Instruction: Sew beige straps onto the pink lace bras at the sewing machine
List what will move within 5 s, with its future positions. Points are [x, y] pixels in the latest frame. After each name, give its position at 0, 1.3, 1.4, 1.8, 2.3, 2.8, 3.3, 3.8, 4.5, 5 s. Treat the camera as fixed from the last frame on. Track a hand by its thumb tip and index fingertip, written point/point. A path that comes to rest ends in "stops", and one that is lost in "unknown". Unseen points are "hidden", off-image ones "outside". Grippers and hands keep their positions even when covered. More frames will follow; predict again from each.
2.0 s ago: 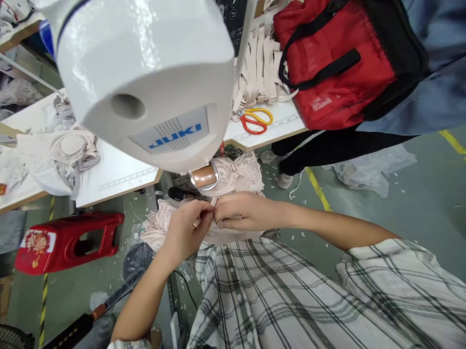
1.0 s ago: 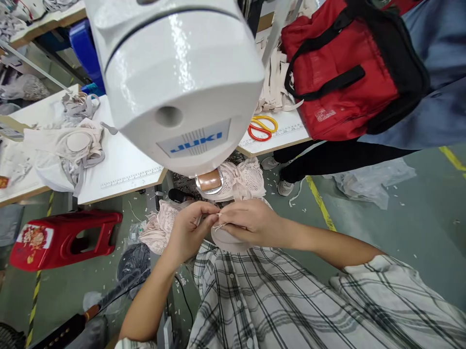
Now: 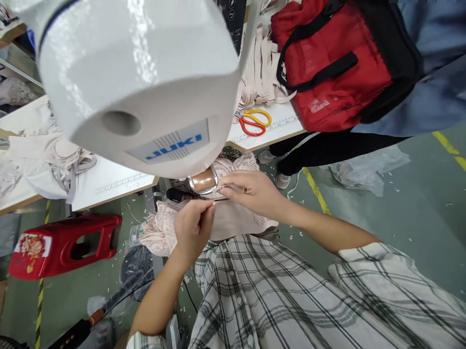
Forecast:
pink lace bra: [237, 220] [233, 207] [233, 206] [228, 211] [223, 208] [231, 198] [231, 194] [231, 193] [226, 195] [217, 243]
beige strap: [218, 197] [209, 179] [210, 179] [203, 180] [210, 182] hidden hidden hidden hidden [204, 207]
left hand: [210, 207]/[214, 205] [200, 195]/[202, 187] [192, 198]/[203, 187] [197, 198]/[202, 183] [192, 195]/[202, 184] [199, 193]/[202, 181] [199, 191]/[201, 178] [198, 192]/[202, 182] [193, 192]/[193, 184] [193, 218]/[201, 220]
right hand: [220, 193]/[216, 194] [211, 179]/[218, 185] [211, 178]/[222, 183] [210, 184]/[202, 177] [216, 188]/[213, 167] [213, 170]/[201, 166] [211, 165]/[198, 162] [212, 166]/[198, 161] [212, 170]/[208, 158] [212, 232]/[218, 235]

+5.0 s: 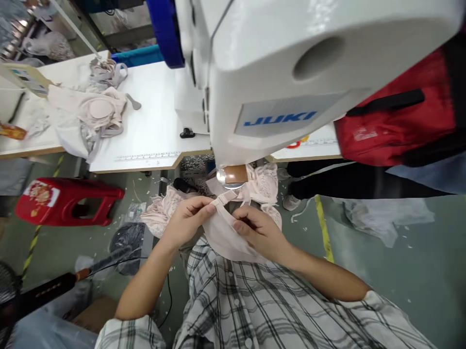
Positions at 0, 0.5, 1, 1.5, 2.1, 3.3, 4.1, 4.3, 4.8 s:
pink lace bra: [233, 236] [204, 225] [222, 217] [239, 217] [253, 214] [224, 219] [226, 210] [240, 214] [250, 216]
red and yellow scissors: [296, 142] [296, 142] [296, 142] [296, 142] [302, 131] [241, 216] [257, 208] [293, 168] [315, 121]
beige strap: [227, 197] [209, 191] [216, 192] hidden hidden [213, 187] [203, 175] [209, 175] [228, 174]
left hand: [215, 205]/[219, 209] [185, 203]/[186, 200] [210, 200]/[213, 203] [219, 194]/[217, 204] [222, 191]/[221, 191] [210, 189]/[211, 197] [197, 187]/[200, 187] [192, 187]/[193, 182] [216, 197]/[211, 200]
right hand: [231, 223]/[234, 228] [201, 196]/[202, 196] [219, 209]/[217, 200] [219, 204]/[213, 201] [296, 144]/[297, 139] [240, 227]/[240, 206] [256, 212]/[252, 202] [283, 172]/[285, 163] [261, 181]/[257, 177]

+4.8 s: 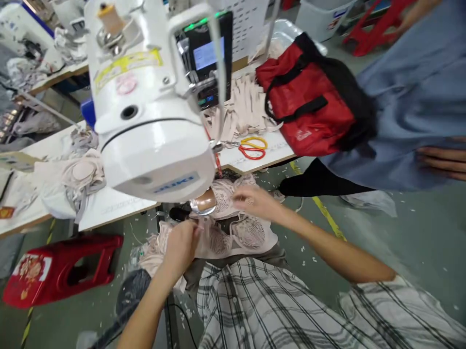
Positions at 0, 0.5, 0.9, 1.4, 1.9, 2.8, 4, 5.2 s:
pink lace bra: [233, 238] [230, 239] [230, 215] [226, 210] [227, 208] [227, 210] [214, 213] [234, 242]
beige strap: [199, 206] [215, 201] [209, 199] hidden hidden hidden hidden [242, 233]
left hand: [197, 228]/[196, 231] [209, 210]/[209, 231] [206, 216]/[209, 206] [201, 208]/[200, 200] [201, 208]/[199, 200] [198, 210]/[199, 205] [184, 208]/[189, 214] [213, 233]/[218, 229]
right hand: [232, 201]/[229, 198] [217, 206]/[220, 206] [210, 190]/[214, 189] [205, 180]/[203, 179] [203, 179]/[203, 180] [201, 179]/[201, 180] unknown

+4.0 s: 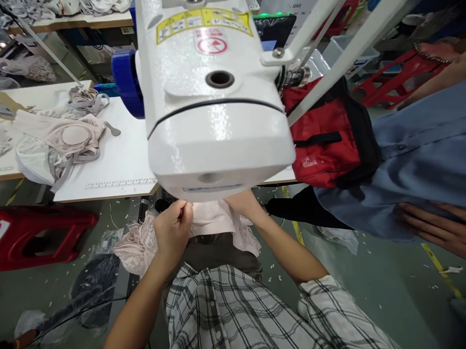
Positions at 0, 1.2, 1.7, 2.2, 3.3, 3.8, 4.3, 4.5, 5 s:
pink lace bra: [217, 218] [232, 254] [223, 261] [228, 255] [243, 266] [233, 264] [234, 268] [224, 261] [218, 265]
beige strap: hidden [242, 246] [201, 234] [195, 229] hidden hidden hidden hidden hidden
beige strap: hidden hidden hidden hidden hidden hidden hidden [256, 148] [231, 222]
left hand: [187, 205]/[189, 212] [210, 238]/[216, 235] [210, 251]/[210, 251] [204, 246]/[203, 244] [242, 237]/[235, 245] [229, 233]/[223, 246] [227, 234]/[218, 246] [216, 234]/[212, 240] [216, 236]/[206, 249]

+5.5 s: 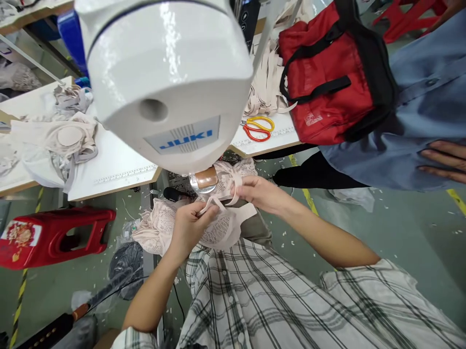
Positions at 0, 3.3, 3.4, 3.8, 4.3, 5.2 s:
pink lace bra: [218, 227] [218, 203] [218, 203] [222, 200] [225, 197] [222, 196]
left hand: [216, 207]/[212, 219] [205, 181]/[209, 179] [205, 181]/[209, 178] [202, 185]/[206, 180] [197, 188]/[202, 185] [190, 189]/[193, 185]
right hand: [229, 192]/[225, 194] [206, 151]/[209, 155] [206, 151]/[209, 155] [203, 151]/[207, 151] [203, 152]/[207, 150] [200, 151]/[200, 151]

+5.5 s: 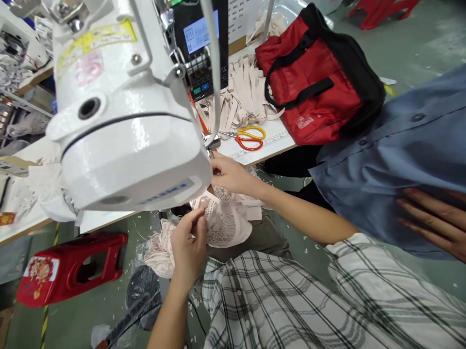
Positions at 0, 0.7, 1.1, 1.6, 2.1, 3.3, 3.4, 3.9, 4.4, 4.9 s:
pink lace bra: [224, 219] [229, 213] [232, 213] [233, 212] [228, 214] [218, 219] [222, 222] [261, 248] [255, 261] [248, 261]
left hand: [199, 219]/[201, 210] [220, 216]/[210, 195] [219, 213]/[210, 194] [219, 214]/[209, 195] [207, 216]/[194, 202] [184, 213]/[188, 210] [184, 213]/[189, 211] [219, 214]/[233, 217] [218, 223]/[221, 240] [211, 224]/[214, 242]
right hand: [203, 177]/[207, 179] [202, 173]/[202, 174] [204, 171]/[201, 172] [203, 173]/[200, 172] [208, 174]/[208, 173] [209, 211]/[216, 194] [212, 210]/[217, 196] [242, 238]/[230, 233] [240, 247]/[243, 248] [234, 248]/[228, 240]

